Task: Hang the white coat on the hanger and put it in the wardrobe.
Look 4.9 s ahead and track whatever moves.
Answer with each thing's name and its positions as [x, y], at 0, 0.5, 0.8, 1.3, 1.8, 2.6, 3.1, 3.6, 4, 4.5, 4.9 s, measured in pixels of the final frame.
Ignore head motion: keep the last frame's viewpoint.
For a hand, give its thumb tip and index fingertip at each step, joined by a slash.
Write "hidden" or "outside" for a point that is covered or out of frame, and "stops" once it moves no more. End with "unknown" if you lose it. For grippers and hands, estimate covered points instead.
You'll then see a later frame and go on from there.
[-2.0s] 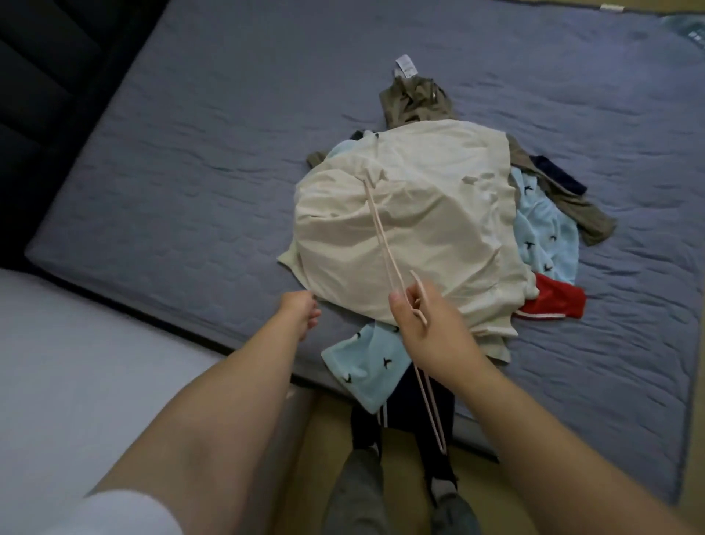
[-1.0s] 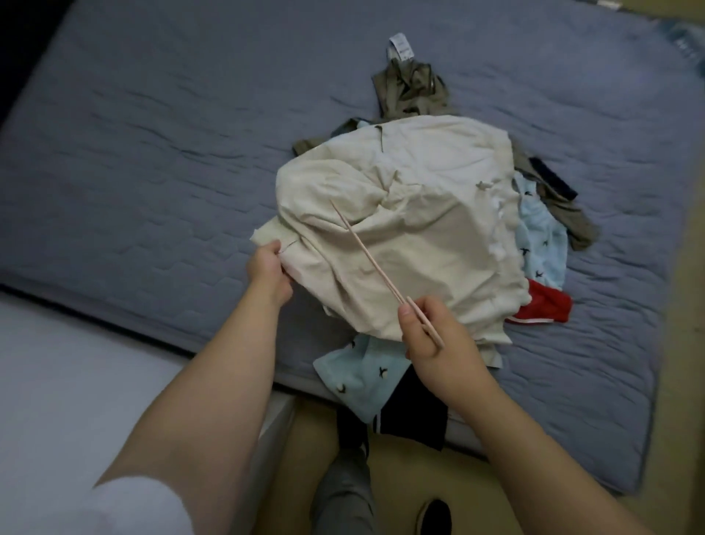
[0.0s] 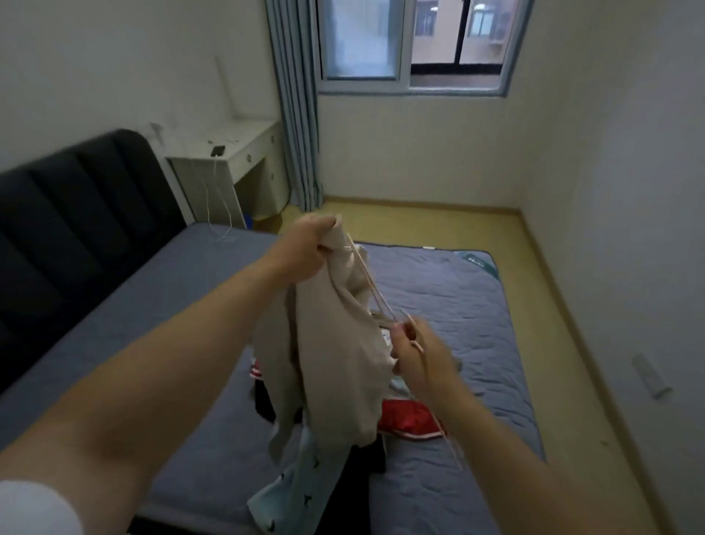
white jacket with dark lettering: [331, 342] [340, 350] [375, 386] [401, 388] [407, 354] [448, 424] [425, 366] [377, 387] [351, 406] [388, 419] [377, 416]
pink wire hanger: [402, 336] [476, 282] [467, 316] [446, 298] [538, 267] [563, 313] [613, 398] [467, 380] [413, 419] [430, 424] [430, 407]
left hand: [328, 243]/[334, 235] [391, 194]/[397, 156] [408, 259]/[417, 201] [413, 226]/[420, 201] [342, 271]/[350, 272] [407, 398]/[406, 402] [438, 259]/[432, 264] [394, 261]/[381, 277] [359, 293]/[350, 312] [426, 311]/[406, 322] [429, 355]/[411, 362]
right hand: [395, 321]/[397, 339] [449, 286]/[457, 275] [423, 301]/[433, 282] [430, 289]/[424, 306] [508, 256]/[498, 246] [532, 280]/[531, 275] [579, 334]/[573, 330] [470, 341]/[461, 387] [423, 398]/[427, 435] [440, 359]/[425, 364] unknown

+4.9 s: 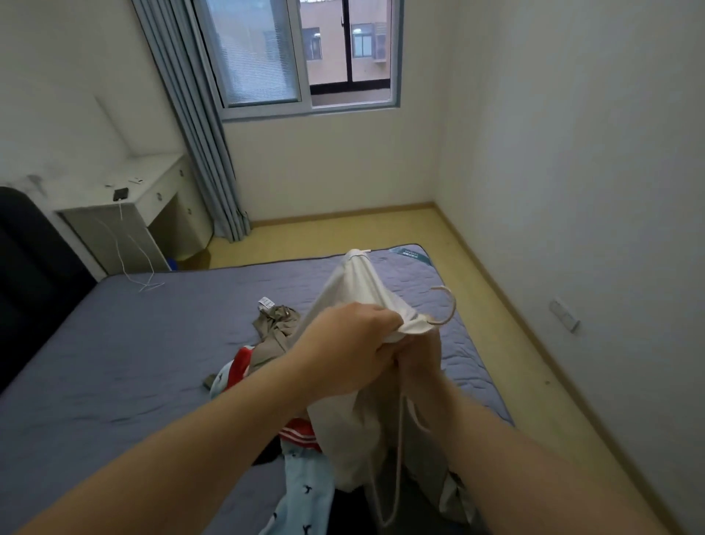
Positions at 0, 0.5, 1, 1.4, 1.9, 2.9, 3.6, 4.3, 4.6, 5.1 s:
white jacket with dark lettering: [363, 403] [375, 424] [406, 417] [423, 415] [454, 353] outside hidden hidden hidden hidden
pink wire hanger: [407, 382] [402, 357] [442, 353] [466, 346] [452, 262] outside hidden hidden hidden hidden
left hand: [397, 331]/[384, 342] [373, 344]/[387, 286] [459, 335]/[424, 337] [490, 326]/[470, 308] [474, 244]/[459, 232] outside unknown

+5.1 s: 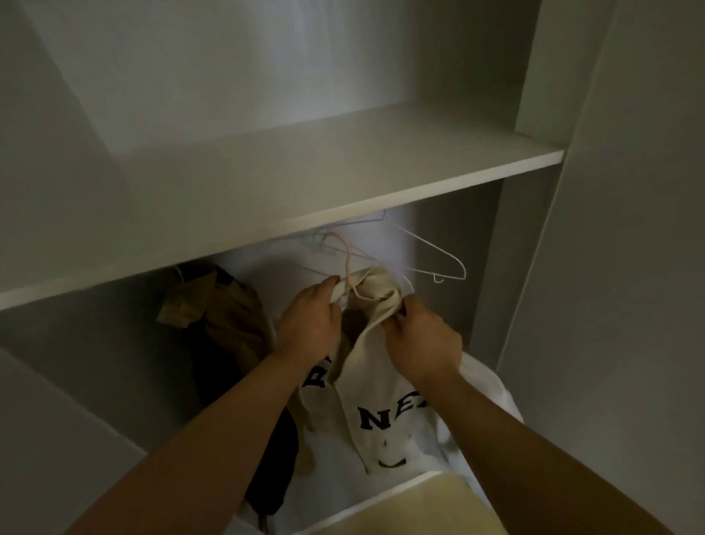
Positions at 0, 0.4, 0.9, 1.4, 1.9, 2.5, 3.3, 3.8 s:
white jacket with dark lettering: [374, 397] [340, 370] [337, 334] [345, 317] [387, 308] [394, 314] [406, 315] [420, 298]
pink wire hanger: [352, 300] [326, 268] [322, 245] [336, 237] [387, 225] [386, 232] hidden hidden
left hand: [334, 300]/[333, 274] [310, 263]/[312, 248] [299, 235]/[305, 237] [317, 229]/[324, 227] [372, 218]/[381, 211] [381, 285]/[380, 294] [366, 358]/[368, 367] [386, 352]/[390, 354]
right hand: [385, 309]/[396, 316] [351, 279]/[358, 285] [345, 251]/[352, 248] [355, 244]/[363, 240] [409, 227]/[419, 231] [398, 317]/[401, 311] [364, 423]/[367, 420] [381, 405]/[389, 410]

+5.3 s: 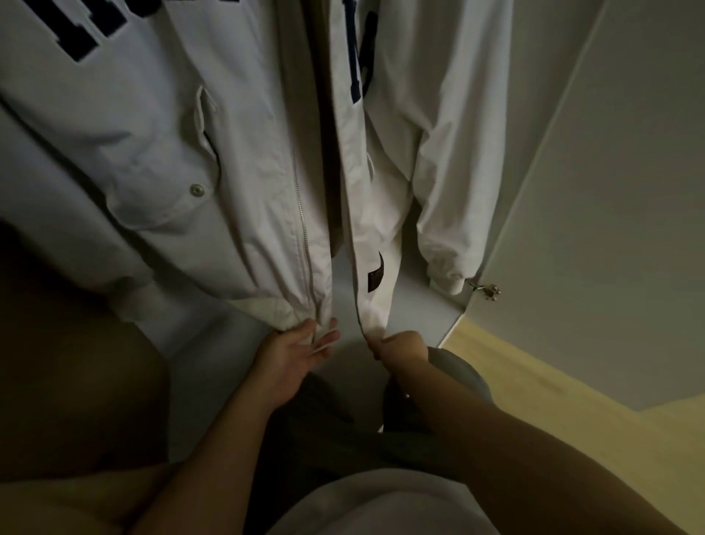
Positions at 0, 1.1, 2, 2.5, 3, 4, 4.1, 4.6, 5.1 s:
white jacket with dark lettering: [297, 121] [304, 132] [306, 140] [291, 153] [288, 164] [283, 170] stops
left hand: [316, 323]/[323, 313] [323, 314]/[321, 318] [313, 319]/[311, 318] [306, 316]/[302, 319] [309, 319]/[306, 324] [301, 325]/[297, 329] [297, 323]/[296, 332] [302, 322]/[300, 328] [300, 320]/[298, 327]
right hand: [368, 333]/[378, 351] [361, 356]/[355, 353] [331, 340]/[326, 343] [320, 338]/[314, 337] [319, 341]/[316, 341] [310, 336]/[307, 340] stops

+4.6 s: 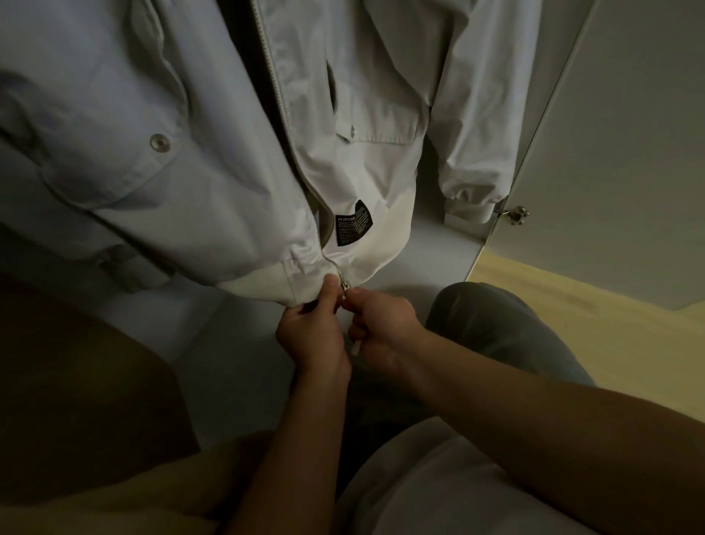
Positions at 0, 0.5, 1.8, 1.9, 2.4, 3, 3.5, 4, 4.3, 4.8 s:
white jacket with dark lettering: [275, 105] [278, 106] [283, 102] [284, 103] [284, 100] [267, 81] [261, 20] outside outside outside
left hand: [333, 279]/[333, 286] [331, 278]/[329, 285] [338, 283]/[334, 289] [341, 285]/[337, 290] [336, 291]/[329, 297] [315, 284]/[312, 282] [310, 268]/[305, 272] [291, 251]/[276, 265] [284, 244]/[253, 272] [257, 85]/[258, 105]
right hand: [344, 296]/[339, 299] [344, 296]/[341, 302] [349, 298]/[347, 299] [346, 296]/[347, 296] [343, 305]/[343, 296] [322, 267]/[327, 271] [310, 204]/[317, 202] [277, 182]/[287, 186] [216, 31]/[214, 34] outside

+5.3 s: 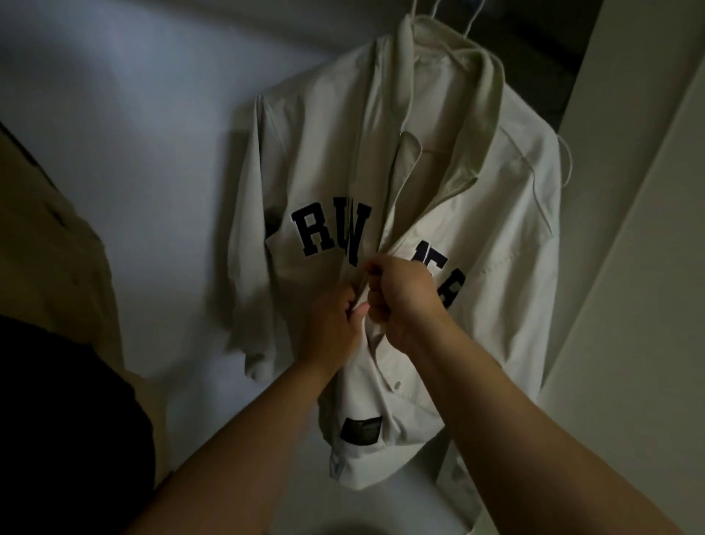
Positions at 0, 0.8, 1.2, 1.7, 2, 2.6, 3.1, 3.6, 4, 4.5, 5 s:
white jacket with dark lettering: [397, 254] [389, 259] [382, 256] [387, 257] [395, 250] [391, 230] [400, 223] [392, 212] [395, 206] [392, 217] [394, 222]
left hand: [363, 303]/[356, 317] [403, 214]/[419, 188] [375, 288]/[369, 277] [369, 266]/[350, 282] [321, 124]/[323, 125] [385, 33]/[370, 54] [382, 36]/[387, 38] [360, 38]/[362, 39] [357, 49]/[355, 81] [265, 73]/[270, 116] [255, 112]/[253, 149]
right hand: [370, 265]/[368, 269] [376, 255]/[371, 264] [378, 247]/[376, 262] [393, 141]/[385, 152] [494, 91]/[481, 113] [463, 39]/[466, 41] [459, 55]/[472, 57] [464, 27]/[466, 31] [449, 27]/[452, 43] [443, 19]/[445, 56] [449, 22]/[455, 63]

